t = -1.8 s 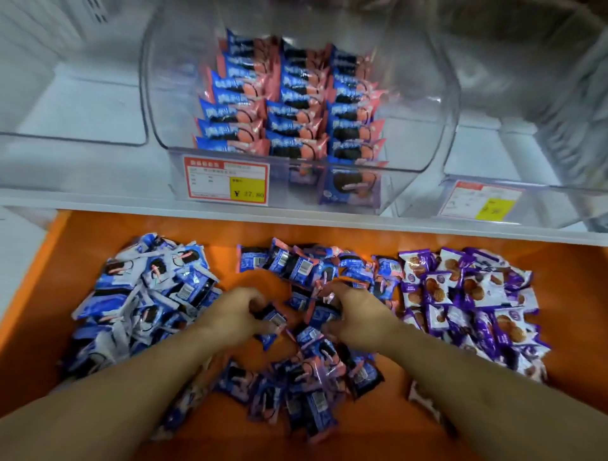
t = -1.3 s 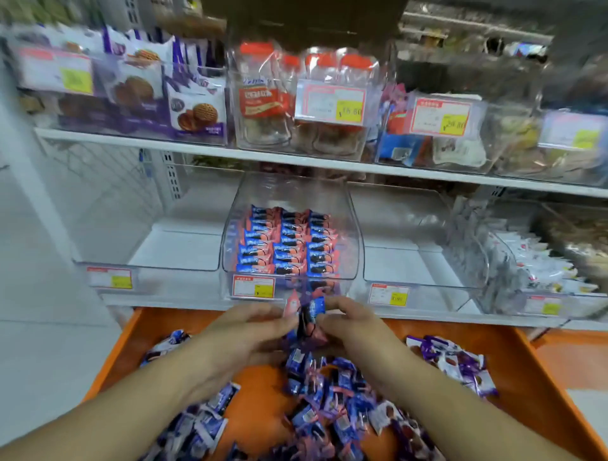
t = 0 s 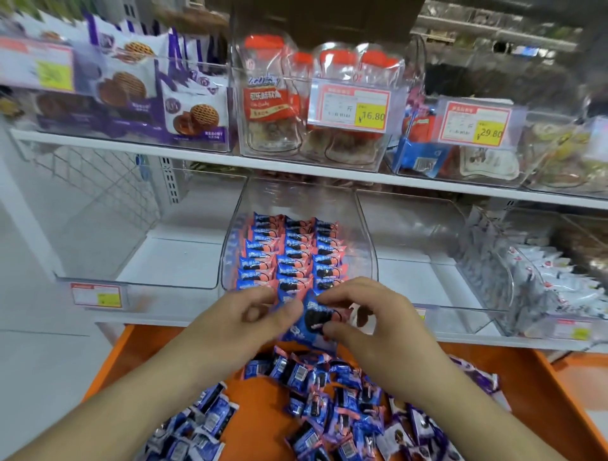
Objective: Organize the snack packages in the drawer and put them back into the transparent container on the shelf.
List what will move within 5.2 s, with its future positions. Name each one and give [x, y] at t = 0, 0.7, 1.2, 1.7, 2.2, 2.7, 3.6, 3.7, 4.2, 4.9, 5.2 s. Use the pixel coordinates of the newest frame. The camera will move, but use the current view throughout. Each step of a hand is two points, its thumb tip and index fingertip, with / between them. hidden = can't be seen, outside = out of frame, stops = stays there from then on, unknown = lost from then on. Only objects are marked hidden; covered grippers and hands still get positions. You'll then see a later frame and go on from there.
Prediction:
blue and pink cookie packet: [288, 314] [289, 270] [281, 279] [292, 278] [294, 288] [286, 287] [293, 287] [294, 286] [298, 294] [295, 298] [295, 303]
blue and pink cookie packet: [314, 321] [306, 276] [299, 283] [324, 271] [327, 270] [317, 278] [331, 283] stops
left hand: [297, 304]/[287, 295] [296, 279]/[297, 255] [282, 274]/[292, 262] [290, 273]/[300, 264] [286, 281]/[292, 276] [291, 266]/[295, 264] [290, 282]/[302, 273] [300, 278]/[307, 275] [303, 294]/[301, 286] [295, 293]/[302, 287] [298, 298]/[306, 292]
right hand: [328, 325]/[318, 303] [308, 283]/[302, 263] [312, 277]/[299, 263] [337, 261]/[323, 253] [339, 260]/[329, 251] [304, 282]/[295, 275] [349, 261]/[344, 252] stops

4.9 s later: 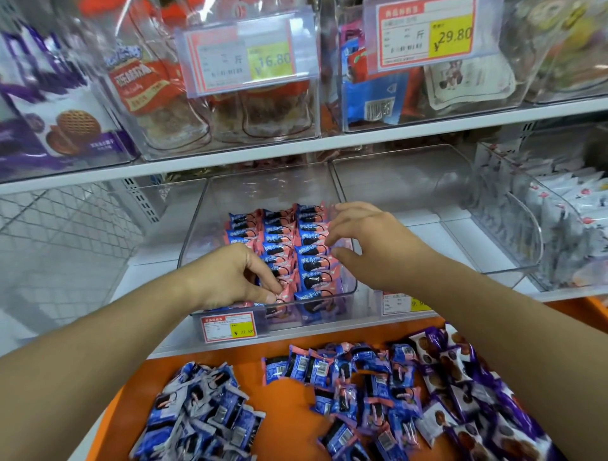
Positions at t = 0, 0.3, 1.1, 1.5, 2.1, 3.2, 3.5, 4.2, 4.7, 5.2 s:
blue and pink cookie packet: hidden hidden hidden hidden hidden outside outside [296, 301] [327, 279] [323, 280]
blue and pink cookie packet: hidden hidden hidden hidden hidden [332, 443] [328, 439] [362, 258] [364, 230] [357, 230]
left hand: [276, 299]/[283, 290] [282, 303]/[289, 295] [299, 281]/[300, 277] [319, 289]/[316, 282] [327, 365]/[327, 361] outside outside [305, 300]/[282, 291] [324, 290]/[326, 271] [317, 274]/[329, 263]
right hand: [332, 247]/[324, 243] [332, 246]/[323, 242] [331, 246]/[324, 241] [333, 247]/[326, 242] [342, 304]/[333, 295] [343, 460]/[342, 442] [337, 448]/[336, 429] [376, 272]/[368, 250] [371, 238]/[369, 221] [360, 233]/[362, 217]

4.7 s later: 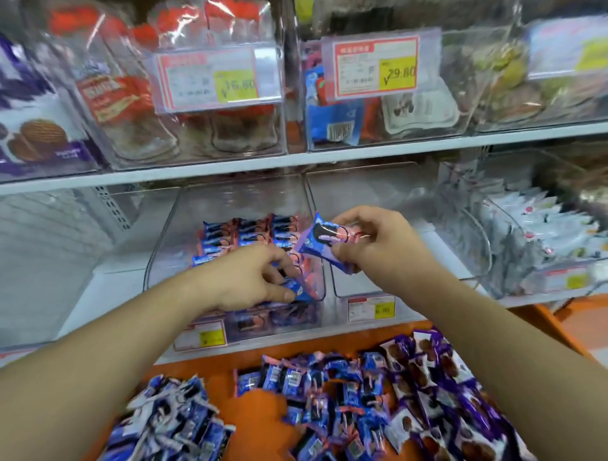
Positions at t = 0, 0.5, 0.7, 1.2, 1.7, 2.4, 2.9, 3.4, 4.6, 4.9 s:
blue and pink cookie packet: [295, 288] [292, 289] [285, 263] [269, 240] [281, 274] [296, 294] [297, 302] [298, 302] [297, 297] [293, 295]
blue and pink cookie packet: [330, 241] [324, 241] [324, 240] [311, 232] [325, 232] [323, 240] [323, 240] [326, 241] [325, 240] [308, 241]
left hand: [292, 299]/[295, 281] [286, 283]/[299, 272] [268, 256]/[287, 236] [269, 236]/[269, 229] [285, 278]/[287, 243] [289, 298]/[298, 290] [295, 299]/[292, 300] [301, 298]/[302, 289] [296, 302]/[300, 270] [278, 247]/[283, 229]
right hand: [336, 249]/[334, 233] [326, 244]/[329, 229] [327, 244]/[328, 230] [320, 238]/[318, 223] [331, 238]/[331, 225] [329, 243]/[329, 232] [327, 242]/[329, 231] [329, 243]/[331, 233] [328, 241]/[330, 232] [315, 251]/[310, 233]

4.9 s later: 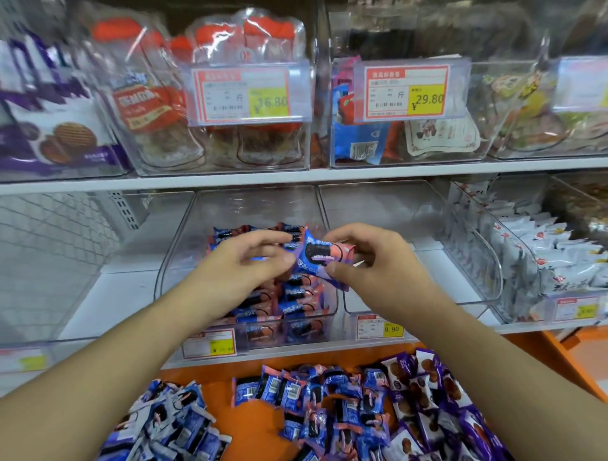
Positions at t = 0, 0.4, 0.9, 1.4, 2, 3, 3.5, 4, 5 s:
blue and pink cookie packet: [323, 256] [259, 267] [218, 219] stops
blue, pink and purple cookie packet: hidden hidden hidden hidden hidden outside [259, 378] [215, 331] [193, 307]
blue, pink and purple cookie packet: hidden hidden hidden hidden hidden outside [289, 380] [291, 325] [256, 322]
left hand: [292, 259]/[297, 241] [204, 286]/[202, 246] [156, 284]/[157, 235] [151, 286]/[150, 235] [236, 398]/[243, 377] outside/[292, 452] [272, 415]/[248, 380] [224, 371]/[196, 310] [187, 321]/[183, 295]
right hand: [328, 266]/[325, 247] [266, 271]/[263, 260] [221, 218]/[221, 208] [223, 225]/[220, 204] [267, 399]/[261, 364] outside [298, 376]/[294, 374] [300, 327]/[288, 315] [260, 330]/[261, 288]

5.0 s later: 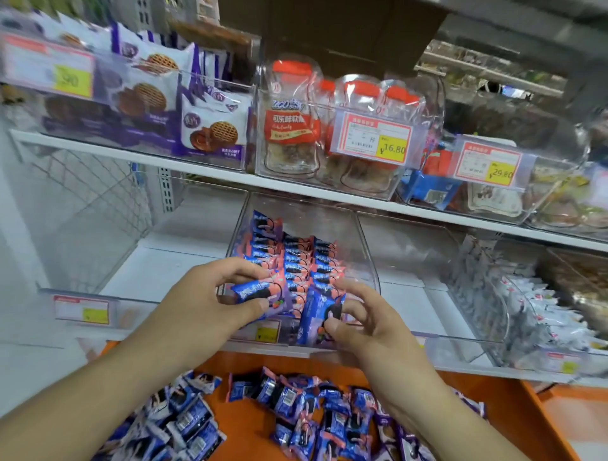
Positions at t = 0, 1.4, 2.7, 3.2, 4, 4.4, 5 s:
blue, pink and purple cookie packet: [263, 294] [279, 267] [331, 236] stops
blue, pink and purple cookie packet: [320, 317] [299, 230] stops
blue, pink and purple cookie packet: hidden hidden hidden [297, 432] [282, 445] [293, 394] [288, 323]
blue and pink cookie packet: hidden hidden hidden [368, 432] [351, 451] [341, 390] [329, 329]
left hand: [267, 304]/[271, 281] [281, 272]/[278, 254] [344, 248]/[339, 232] [309, 441]/[310, 417] [284, 457]/[283, 428] [287, 384]/[290, 388] [328, 343]/[306, 303]
right hand: [325, 324]/[331, 289] [363, 271]/[368, 248] [375, 283]/[376, 248] [359, 440]/[348, 408] outside/[352, 441] [341, 407]/[338, 382] [332, 348]/[335, 307]

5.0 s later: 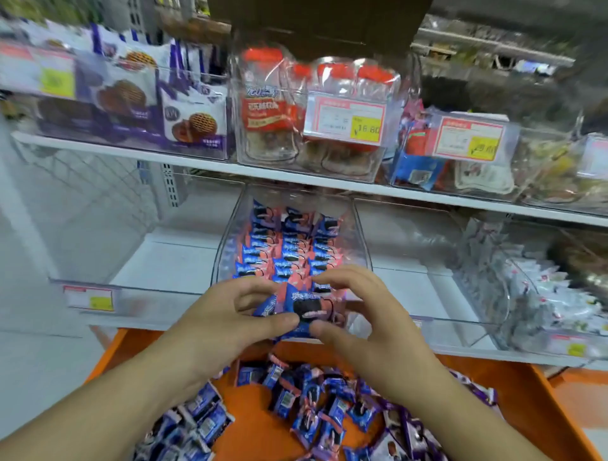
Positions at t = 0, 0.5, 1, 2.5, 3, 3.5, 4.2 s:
blue, pink and purple cookie packet: [271, 304] [226, 251] [219, 240] [291, 221] [296, 228] stops
blue and pink cookie packet: [311, 310] [286, 241] [263, 217] [264, 225] stops
blue, pink and purple cookie packet: hidden hidden hidden hidden hidden [294, 406] [295, 381]
left hand: [306, 321]/[290, 286] [225, 257]/[231, 240] [217, 241]/[209, 231] [234, 257]/[230, 210] [296, 417]/[301, 383] [286, 424]/[295, 393] [295, 399]/[296, 371]
right hand: [314, 328]/[316, 288] [288, 248]/[292, 234] [264, 220]/[268, 212] [288, 229]/[294, 209] [348, 418]/[339, 380] [337, 405]/[331, 380] [330, 396]/[312, 371]

